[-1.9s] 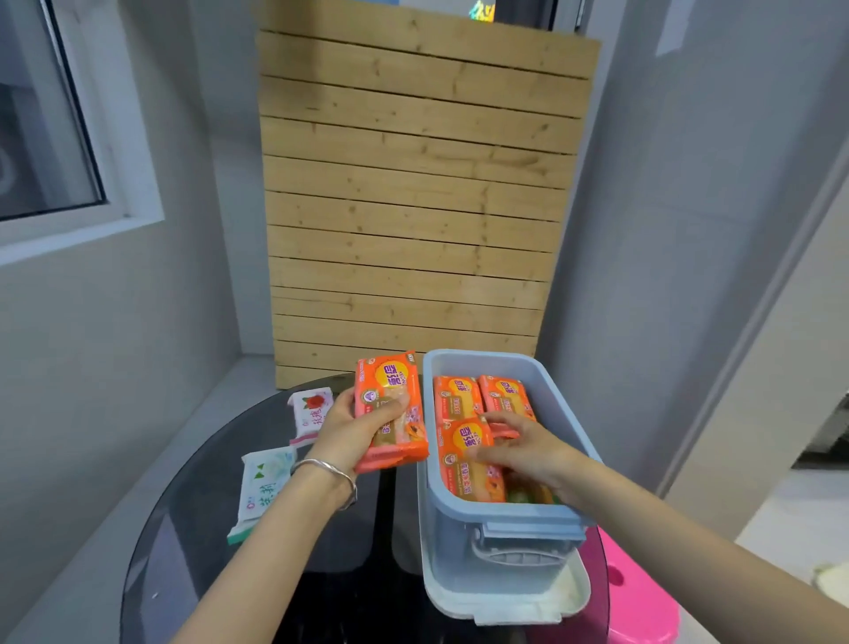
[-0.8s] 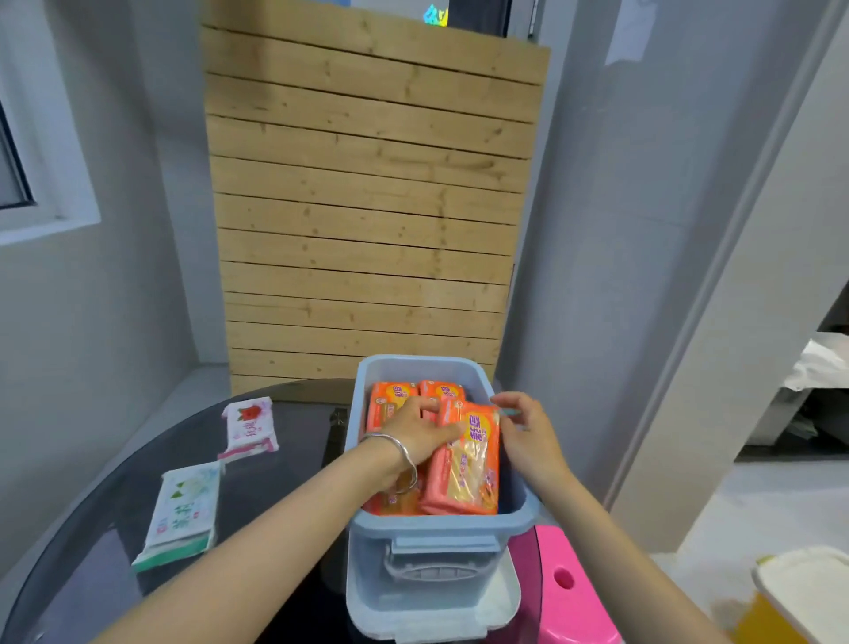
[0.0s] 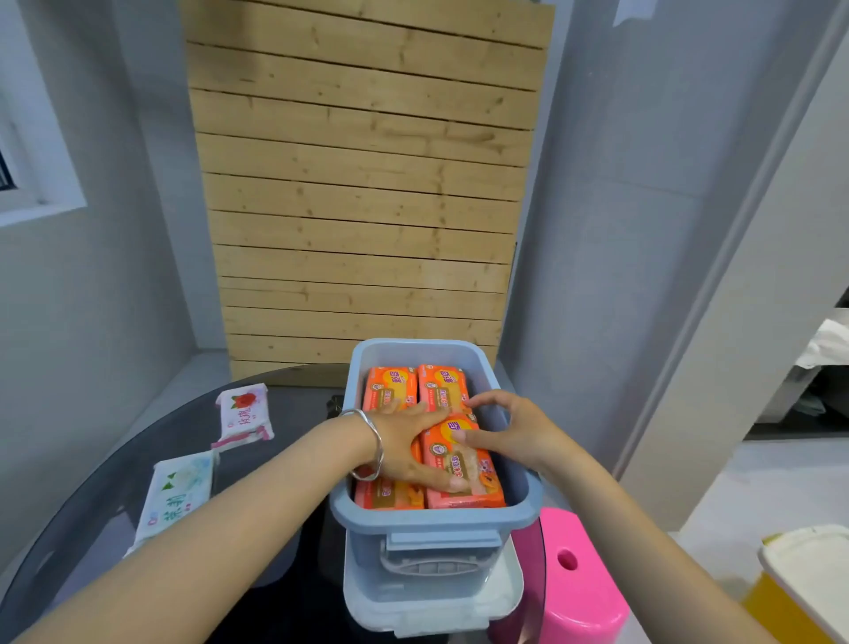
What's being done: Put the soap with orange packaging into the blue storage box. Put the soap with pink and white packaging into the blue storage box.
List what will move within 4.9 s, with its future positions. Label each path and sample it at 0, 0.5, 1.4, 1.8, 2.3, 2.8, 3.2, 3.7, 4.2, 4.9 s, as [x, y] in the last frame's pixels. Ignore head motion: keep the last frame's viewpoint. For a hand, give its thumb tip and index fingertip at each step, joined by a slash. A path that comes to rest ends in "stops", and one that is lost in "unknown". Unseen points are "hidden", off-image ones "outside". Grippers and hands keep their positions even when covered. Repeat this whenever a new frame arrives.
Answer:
pink and white rose soap: [243, 416] [238, 413] [228, 408] [255, 413] [236, 413] [311, 319] [420, 365] [405, 365] [342, 367] [244, 370]
green and white jasmine soap: [175, 499] [175, 499] [146, 436] [127, 444] [108, 436] [178, 393] [245, 377] [272, 364] [416, 377] [418, 390]
left hand: [453, 486]/[452, 407] [280, 408]/[267, 375] [154, 432]/[139, 412] [131, 441]/[115, 429] [116, 433]/[116, 434] [190, 391]/[197, 389] [252, 373]/[256, 369] [280, 362]/[277, 355] [414, 360]/[420, 355] [414, 412]/[412, 355]
right hand: [453, 430]/[462, 402] [342, 369]/[347, 342] [189, 422]/[206, 410] [216, 413]/[263, 416] [215, 413]/[245, 409] [312, 306]/[336, 303] [431, 346]/[440, 363] [395, 371]/[420, 357] [459, 339]/[447, 343] [439, 367]/[441, 357]

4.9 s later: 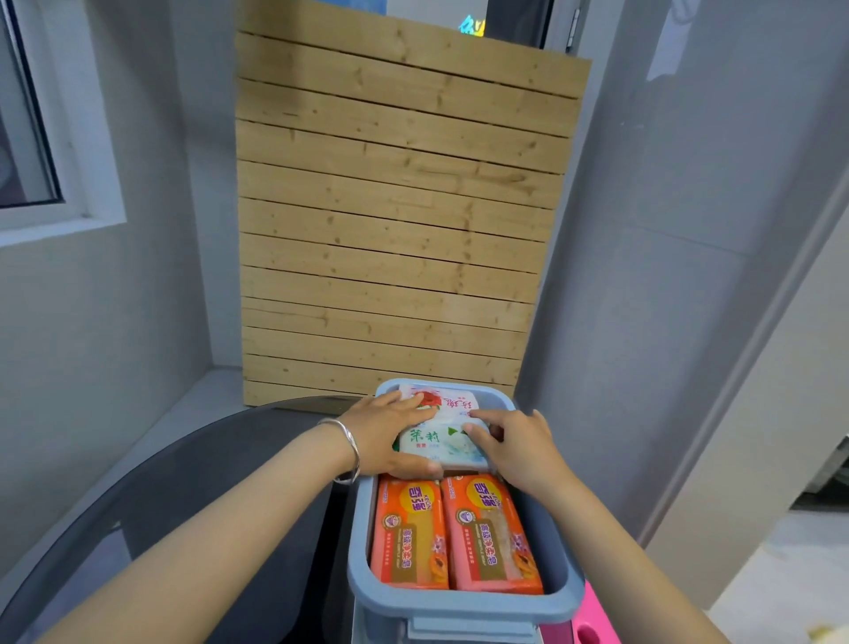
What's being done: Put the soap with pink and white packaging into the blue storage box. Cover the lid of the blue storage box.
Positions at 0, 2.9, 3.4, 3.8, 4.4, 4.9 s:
green and white jasmine soap: [444, 442] [246, 454] stops
blue storage box: [458, 524] [230, 539] [201, 574] stops
white box lid with handle: [362, 498] [362, 498] [362, 498] [362, 498] [452, 577] [546, 450]
left hand: [438, 467]/[438, 401] [211, 456]/[215, 426] [252, 404]/[214, 353] [481, 487]/[447, 435] [449, 548]/[401, 506] [462, 393]/[469, 407]
right hand: [466, 417]/[467, 405] [305, 473]/[300, 459] [406, 471]/[407, 434] [539, 541]/[548, 505] [500, 594]/[507, 562] [648, 457]/[636, 414]

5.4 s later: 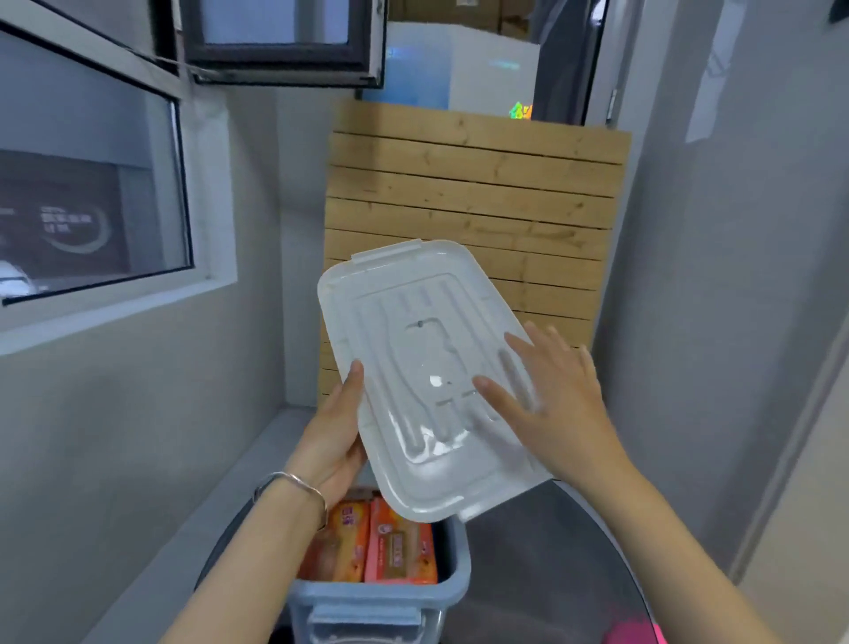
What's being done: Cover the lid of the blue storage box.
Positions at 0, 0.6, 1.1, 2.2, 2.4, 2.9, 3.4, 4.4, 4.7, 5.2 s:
blue storage box: [378, 571] [378, 571] [378, 571] [368, 608] [396, 602] [439, 513] [441, 513] [432, 519] stops
white box lid with handle: [431, 378] [372, 323] [381, 402] [379, 498] [401, 493] [453, 445] [455, 445] [436, 452] [442, 455] [446, 454]
left hand: [366, 356]/[393, 352] [324, 309]/[365, 288] [311, 387]/[326, 389] [322, 479]/[333, 497] [335, 482]/[345, 494] [441, 461]/[424, 483] [368, 416]/[375, 428] [349, 441]/[347, 448] [347, 446]/[349, 452] [341, 441]/[344, 428]
right hand: [480, 378]/[500, 326] [379, 327]/[381, 282] [446, 391]/[431, 377] [441, 490]/[429, 481] [484, 482]/[449, 500] [517, 487]/[512, 501] [520, 487]/[538, 474] [479, 430]/[490, 411] [368, 414]/[363, 401] [361, 418]/[352, 409]

